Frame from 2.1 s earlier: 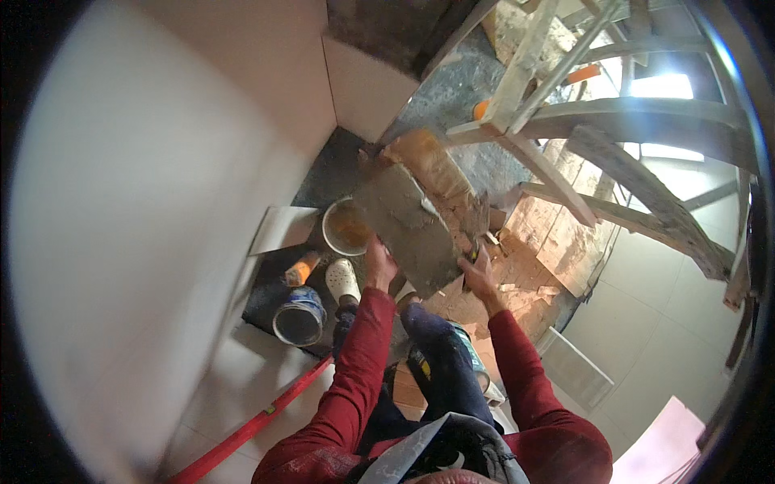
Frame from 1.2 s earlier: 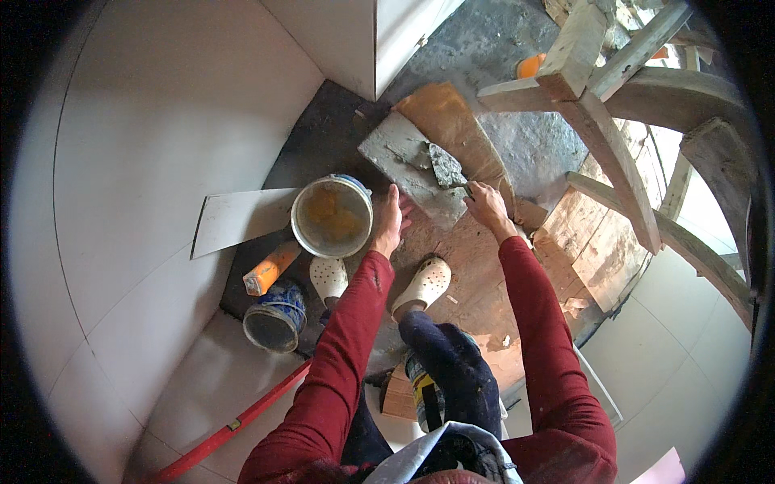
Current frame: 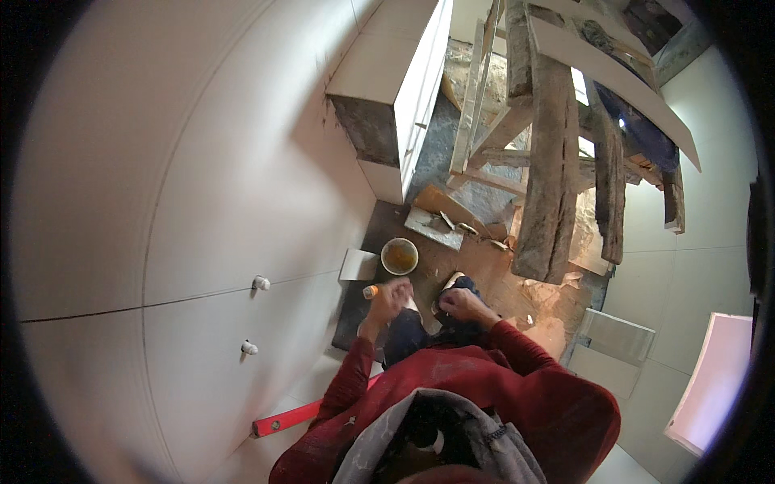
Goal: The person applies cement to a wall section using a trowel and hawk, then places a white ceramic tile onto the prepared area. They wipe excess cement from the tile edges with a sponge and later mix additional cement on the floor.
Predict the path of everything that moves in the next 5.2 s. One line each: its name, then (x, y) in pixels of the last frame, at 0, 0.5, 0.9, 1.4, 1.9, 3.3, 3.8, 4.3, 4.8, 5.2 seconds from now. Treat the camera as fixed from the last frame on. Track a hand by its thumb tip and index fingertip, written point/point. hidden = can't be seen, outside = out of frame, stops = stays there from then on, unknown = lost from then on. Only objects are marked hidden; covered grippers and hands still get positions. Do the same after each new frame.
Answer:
left hand: (408, 289)/(408, 286) (370, 123)/(377, 131) (370, 114)/(378, 123) (371, 112)/(379, 121) (367, 113)/(375, 118) (359, 106)/(362, 112) (360, 106)/(365, 113) (357, 106)/(366, 111) (356, 107)/(363, 112) (347, 111)/(363, 116)
right hand: (441, 305)/(445, 302) (407, 144)/(405, 142) (400, 125)/(404, 115) (391, 125)/(397, 115) (392, 124)/(397, 115) (325, 144)/(342, 126) (324, 136)/(344, 121) (316, 144)/(338, 129) (336, 154)/(363, 131) (358, 161)/(375, 140)

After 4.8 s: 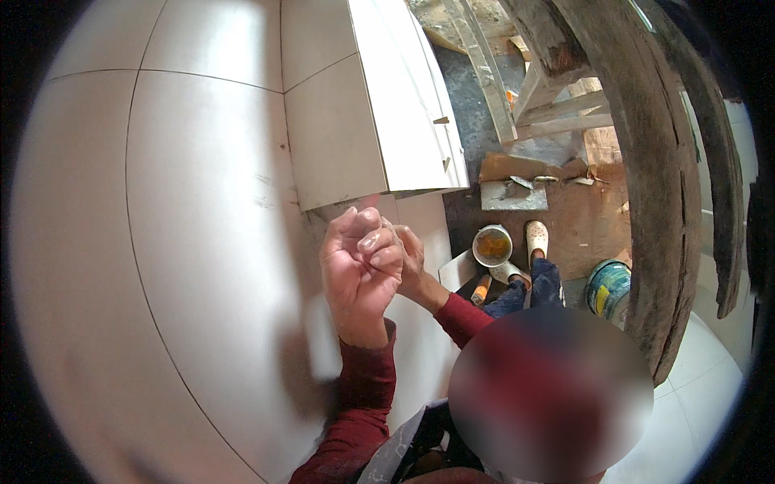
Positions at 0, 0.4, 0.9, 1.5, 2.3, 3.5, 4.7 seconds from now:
left hand: (347, 212)/(360, 217) (341, 220)/(363, 218) (331, 222)/(356, 205) (351, 249)/(350, 238) (442, 250)/(437, 244) (520, 310)/(498, 310) (519, 324)/(502, 325)
right hand: (368, 247)/(378, 216) (397, 229)/(400, 201) (390, 238)/(392, 221) (464, 244)/(468, 246) (488, 250)/(496, 250) (488, 247)/(491, 242) (484, 248)/(487, 245)

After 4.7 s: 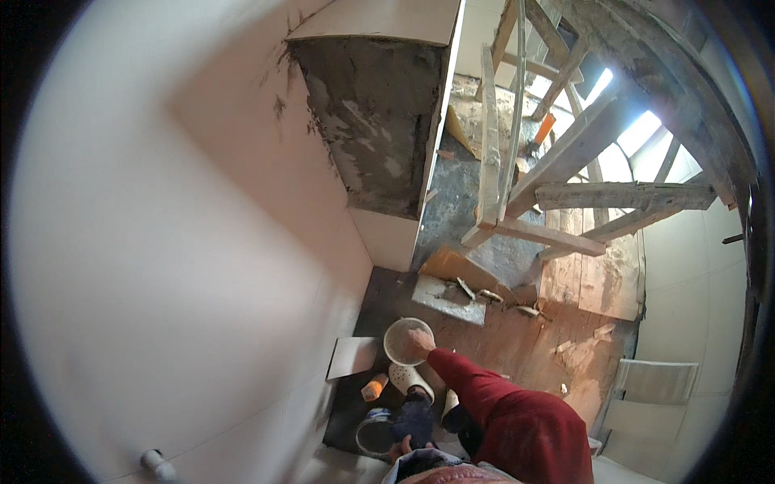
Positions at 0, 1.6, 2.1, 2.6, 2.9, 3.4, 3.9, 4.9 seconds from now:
yellow sponge: hidden (494, 39) (488, 53) (499, 38) (527, 133) (398, 177) (400, 172) (519, 173)
left hand: (423, 438)/(400, 432) (402, 208)/(386, 197) (406, 187)/(392, 176) (394, 124)/(401, 144) (338, 99)/(353, 121) (330, 85)/(342, 106) (337, 85)/(348, 107) (318, 65)/(327, 106)
right hand: (402, 342)/(407, 342) (485, 27)/(504, 32) (474, 42)/(494, 44) (483, 30)/(503, 34) (525, 117)/(519, 108) (381, 160)/(417, 129) (386, 151)/(430, 122) (527, 145)/(530, 140)

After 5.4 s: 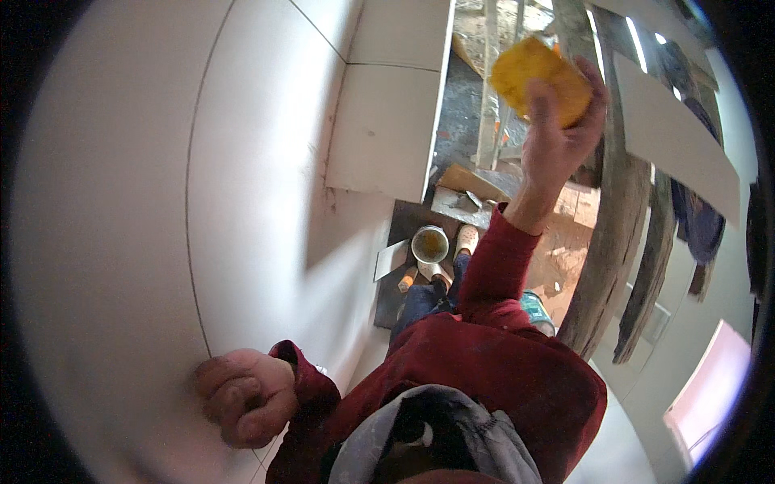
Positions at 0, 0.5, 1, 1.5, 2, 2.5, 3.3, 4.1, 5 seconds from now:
yellow sponge: (540, 83) (382, 233) (550, 73) (382, 58) (362, 74) (383, 68) outside (378, 252) (412, 318)
left hand: (242, 435)/(238, 398) (258, 430)/(254, 400) (244, 392)/(259, 388) (238, 399)/(259, 401) (278, 424)/(273, 403) (276, 414)/(278, 396) (260, 381)/(257, 359) (345, 260)/(349, 226) (387, 313)/(394, 304)
right hand: (535, 91)/(562, 70) (403, 248)/(373, 211) (578, 69)/(580, 54) (395, 67)/(377, 34) (382, 81)/(362, 62) (397, 86)/(379, 69) (415, 10)/outside (366, 192)/(363, 177) (374, 34)/(371, 9)

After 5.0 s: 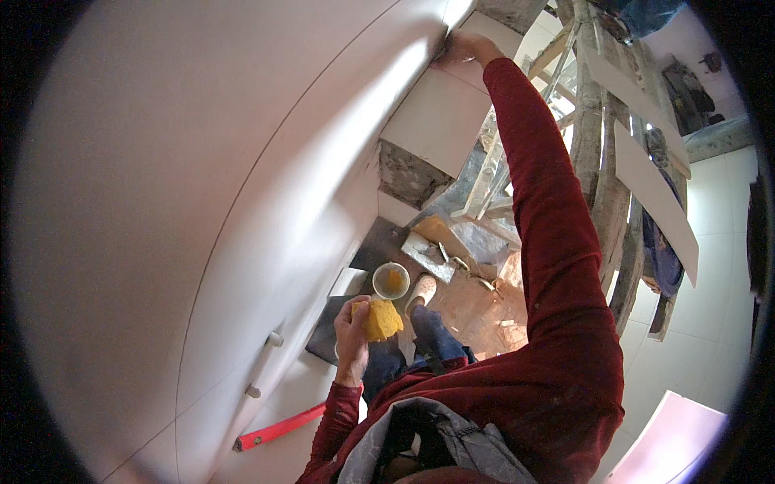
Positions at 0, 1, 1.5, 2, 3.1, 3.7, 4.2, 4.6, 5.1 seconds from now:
yellow sponge: (379, 319) (376, 316) (370, 322) (369, 322) (369, 317) (371, 316) (370, 317) (365, 322) (359, 333)
left hand: (356, 305)/(362, 302) (356, 299)/(366, 297) (348, 305)/(357, 303) (347, 307)/(357, 304) (347, 301)/(355, 299) (350, 300)/(359, 299) (350, 301)/(360, 299) (347, 308)/(354, 304) (342, 318)/(350, 316)
right hand: (423, 68)/(428, 49) (463, 94)/(497, 84) (474, 100)/(497, 96) (475, 96)/(501, 96) (425, 75)/(453, 68) (455, 83)/(482, 75) (472, 96)/(499, 89) (475, 95)/(505, 95) (511, 102)/(513, 111)

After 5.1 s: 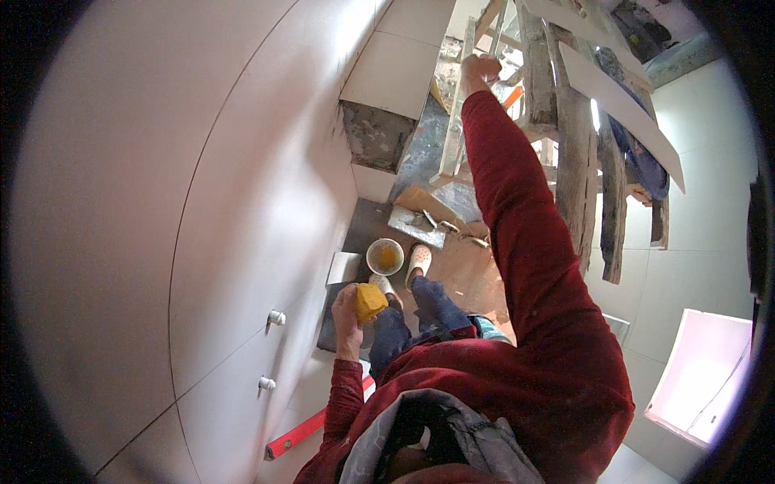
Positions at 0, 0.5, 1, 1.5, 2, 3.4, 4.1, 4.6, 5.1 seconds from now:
yellow sponge: (369, 301) (366, 248) (405, 88) (365, 87) (352, 79) (363, 86) (343, 138) (340, 149) (327, 158)
left hand: (350, 288)/(358, 286) (363, 245)/(364, 235) (369, 246)/(365, 234) (358, 277)/(356, 269) (355, 281)/(353, 274) (348, 283)/(347, 276) (356, 306)/(355, 302) (356, 317)/(354, 313) (354, 319)/(352, 316)
right hand: (478, 53)/(482, 61) (385, 270)/(375, 227) (396, 107)/(407, 79) (374, 104)/(376, 81) (361, 79)/(366, 69) (351, 110)/(363, 76) (340, 156)/(347, 131) (337, 165)/(344, 139) (323, 177)/(329, 150)

